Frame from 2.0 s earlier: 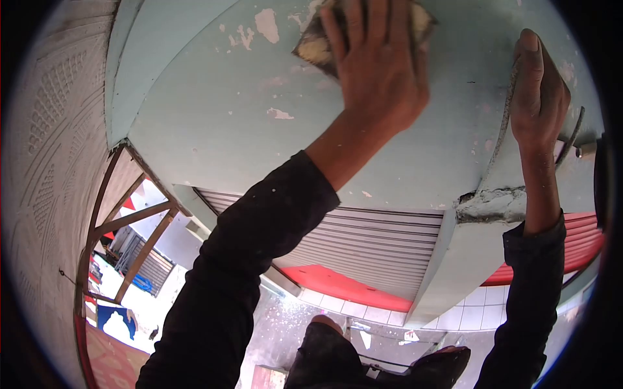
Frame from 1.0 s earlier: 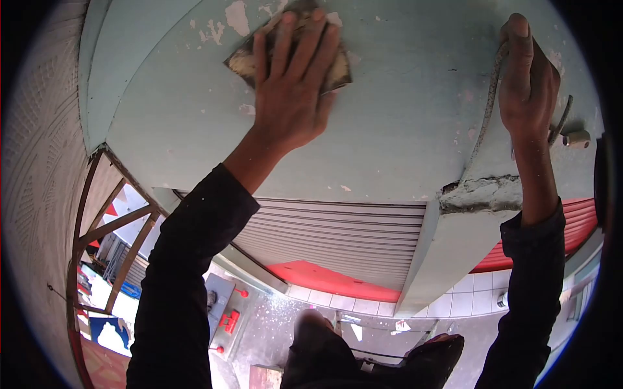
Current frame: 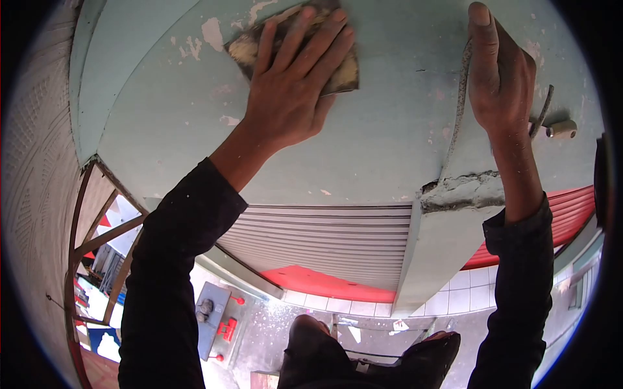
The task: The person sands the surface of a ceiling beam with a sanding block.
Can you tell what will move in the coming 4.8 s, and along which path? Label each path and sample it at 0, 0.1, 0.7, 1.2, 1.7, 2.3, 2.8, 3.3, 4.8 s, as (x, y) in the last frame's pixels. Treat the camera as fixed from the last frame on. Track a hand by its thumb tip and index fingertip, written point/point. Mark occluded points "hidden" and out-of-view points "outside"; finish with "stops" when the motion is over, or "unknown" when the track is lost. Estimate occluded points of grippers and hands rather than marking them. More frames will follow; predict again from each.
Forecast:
worn dark sandpaper pad: (294, 49) (330, 22) outside (277, 2) (387, 11) (362, 83) (368, 139) (402, 119) (332, 195)
left hand: (327, 90)/(349, 37) (369, 62)/(396, 8) (317, 28)/outside (316, 35)/outside (420, 52)/(452, 3) (391, 128)/(419, 79) (395, 169)/(406, 125) (430, 152)/(443, 108) (344, 209)/(366, 195)
right hand: (478, 9)/(480, 40) (481, 21)/(477, 35) (485, 13)/(483, 50) (488, 19)/(487, 53) (496, 20)/(486, 46) (483, 27)/(483, 9) (488, 7)/(489, 48) (476, 25)/outside outside/(476, 40)

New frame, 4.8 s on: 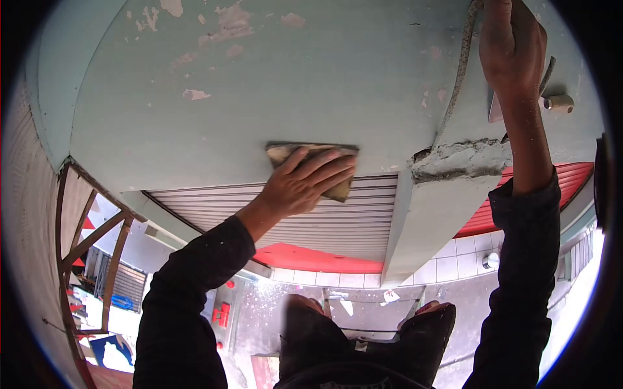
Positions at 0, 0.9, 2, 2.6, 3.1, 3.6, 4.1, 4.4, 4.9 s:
worn dark sandpaper pad: (313, 168) (286, 182) (341, 160) (175, 180) (260, 169) (230, 189) (197, 192) (270, 185) (212, 190)
left hand: (328, 183)/(352, 166) (298, 192)/(319, 182) (373, 178)/(360, 140) (172, 176)/(164, 173) (291, 165)/(250, 151) (217, 175)/(217, 181) (189, 177)/(188, 168) (255, 157)/(260, 144) (203, 172)/(204, 162)

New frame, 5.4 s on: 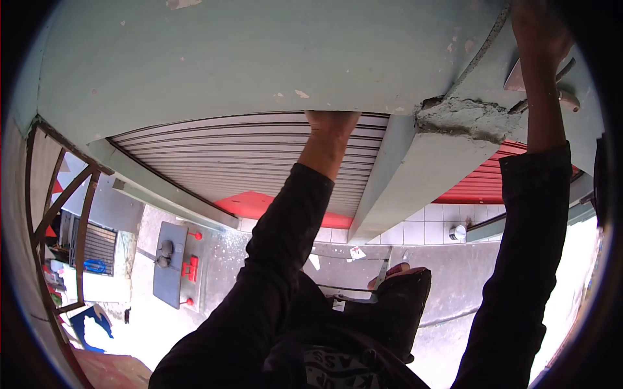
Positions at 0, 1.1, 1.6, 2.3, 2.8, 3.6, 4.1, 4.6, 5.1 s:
worn dark sandpaper pad: (332, 114) (383, 132) (359, 113) (203, 122) (178, 130) (173, 129) (376, 119) (378, 117) (344, 113)
left hand: (308, 72)/(327, 60) (355, 105)/(379, 87) (338, 71)/(365, 62) (189, 104)/(188, 92) (164, 120)/(165, 111) (164, 122)/(165, 109) (358, 86)/(372, 72) (358, 85)/(372, 71) (323, 71)/(346, 61)

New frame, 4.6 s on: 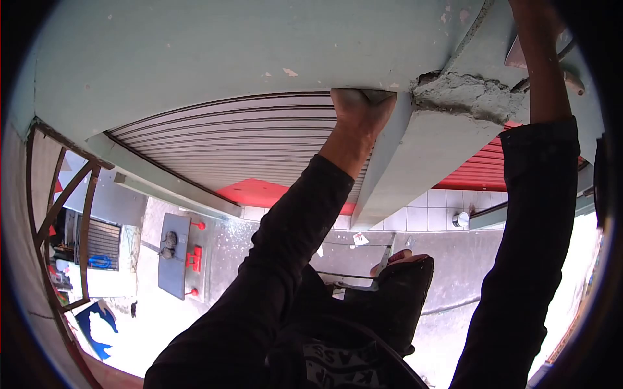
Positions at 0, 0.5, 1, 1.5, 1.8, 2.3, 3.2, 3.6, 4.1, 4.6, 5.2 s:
worn dark sandpaper pad: (373, 95) (336, 92) (167, 115) (374, 106) (339, 150) (301, 199) (277, 171) (220, 122) (202, 114) (257, 100) (173, 113)
left hand: (350, 63)/(364, 47) (313, 50)/(337, 38) (157, 101)/(156, 87) (343, 76)/(369, 59) (297, 141)/(331, 128) (294, 201)/(297, 191) (255, 174)/(262, 164) (202, 131)/(207, 119) (173, 109)/(188, 88) (238, 80)/(244, 64) (162, 104)/(161, 90)

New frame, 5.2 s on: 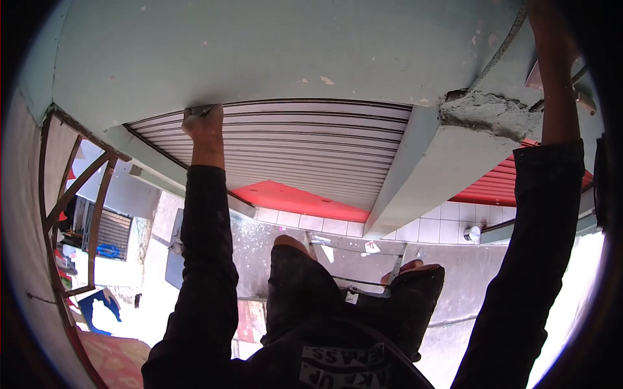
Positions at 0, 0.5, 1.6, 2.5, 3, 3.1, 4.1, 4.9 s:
worn dark sandpaper pad: (200, 111) (384, 107) hidden hidden (408, 108) (406, 118) (406, 108) (404, 127)
left hand: (189, 101)/(189, 86) (368, 75)/(382, 62) (387, 73)/(399, 56) (379, 62)/(402, 55) (388, 76)/(400, 60) (390, 88)/(401, 69) (384, 78)/(397, 62) (386, 105)/(402, 89)

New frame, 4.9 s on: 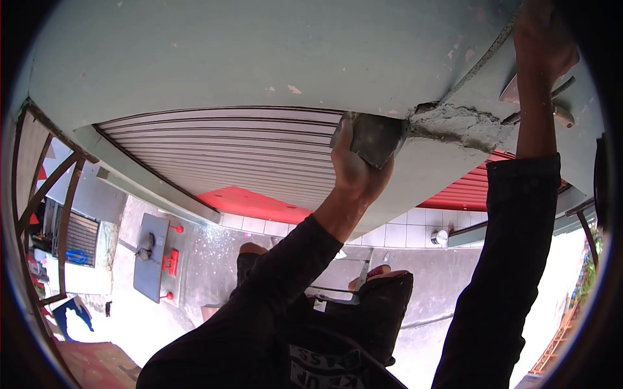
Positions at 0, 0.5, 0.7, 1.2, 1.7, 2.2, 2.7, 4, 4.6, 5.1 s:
worn dark sandpaper pad: (372, 138) (225, 112) (172, 115) (245, 156) (395, 114) (233, 89) (239, 102) (321, 104) (257, 84) (282, 83)
left hand: (354, 116)/(372, 100) (209, 82)/(220, 66) (161, 101)/(165, 84) (242, 168)/(241, 147) (400, 142)/(416, 114) (251, 117)/(259, 86) (250, 123)/(262, 104) (319, 146)/(344, 110) (270, 108)/(292, 97) (282, 111)/(312, 100)

